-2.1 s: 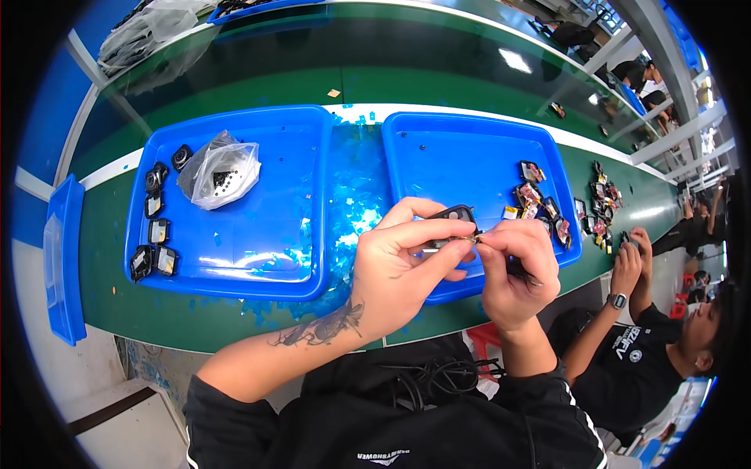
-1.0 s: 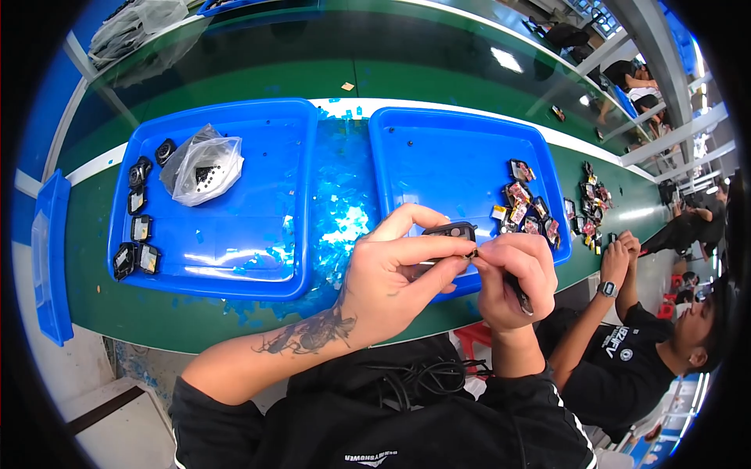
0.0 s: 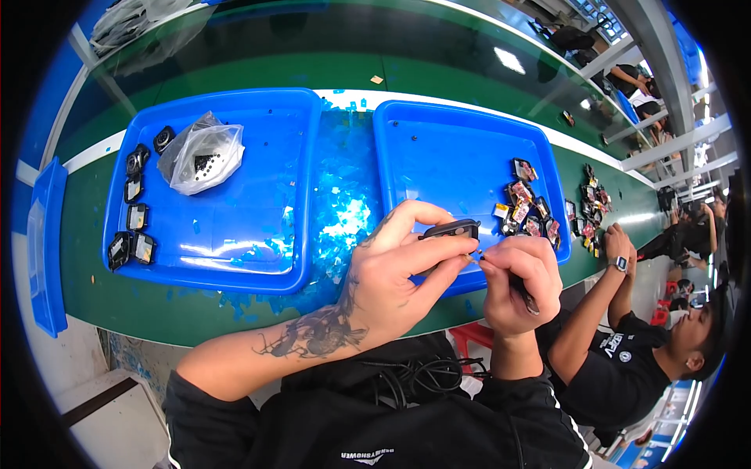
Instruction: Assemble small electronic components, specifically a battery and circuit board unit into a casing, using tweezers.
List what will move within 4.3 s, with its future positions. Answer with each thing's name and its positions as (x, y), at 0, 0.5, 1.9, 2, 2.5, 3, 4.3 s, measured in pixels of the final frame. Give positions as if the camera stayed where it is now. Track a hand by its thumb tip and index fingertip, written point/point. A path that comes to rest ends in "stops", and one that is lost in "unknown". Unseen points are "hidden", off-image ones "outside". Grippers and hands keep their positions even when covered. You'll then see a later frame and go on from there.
small black casing with circuit board and battery: (453, 234) (455, 239) (464, 251) (462, 249) (454, 245) (440, 227) (449, 215)
black tweezers: (522, 291) (521, 300) (532, 251) (533, 247) (528, 243) (522, 258) (508, 213)
left hand: (453, 258)/(470, 239) (454, 261)/(475, 243) (458, 277)/(481, 265) (458, 276)/(480, 265) (457, 268)/(470, 252) (437, 219)/(452, 212) (441, 241)/(447, 182)
right hand: (478, 253)/(493, 252) (479, 256)/(494, 254) (487, 271)/(501, 262) (492, 270)/(498, 258) (503, 247)/(495, 244) (528, 250)/(512, 239) (459, 221)/(461, 231)

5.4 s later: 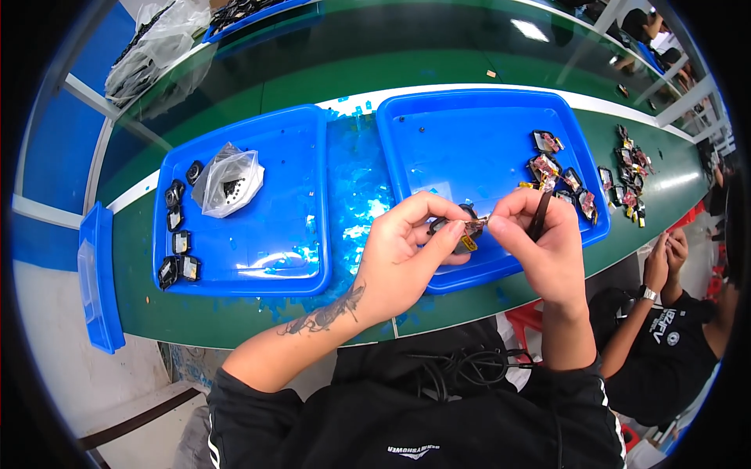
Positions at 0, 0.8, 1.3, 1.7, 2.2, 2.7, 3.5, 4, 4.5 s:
small black casing with circuit board and battery: (461, 229) (466, 210) (468, 212) (451, 201) (449, 198) (444, 210) (451, 213) (442, 216) (435, 215)
black tweezers: (539, 218) (529, 186) (529, 190) (528, 209) (519, 202) (508, 195) (527, 211) (524, 211) (541, 243)
left hand: (459, 228)/(466, 217) (445, 211)/(465, 184) (451, 215)/(471, 193) (442, 207)/(449, 181) (449, 213)/(455, 178) (450, 234)/(469, 199) (446, 219)/(459, 175) (439, 203)/(448, 198) (432, 191)/(445, 188)
right hand: (492, 224)/(493, 219) (483, 190)/(479, 197) (477, 203)/(483, 189) (473, 215)/(481, 188) (462, 216)/(470, 201) (465, 214)/(464, 235) (468, 215)/(465, 223) (490, 210)/(473, 219) (541, 237)/(528, 216)

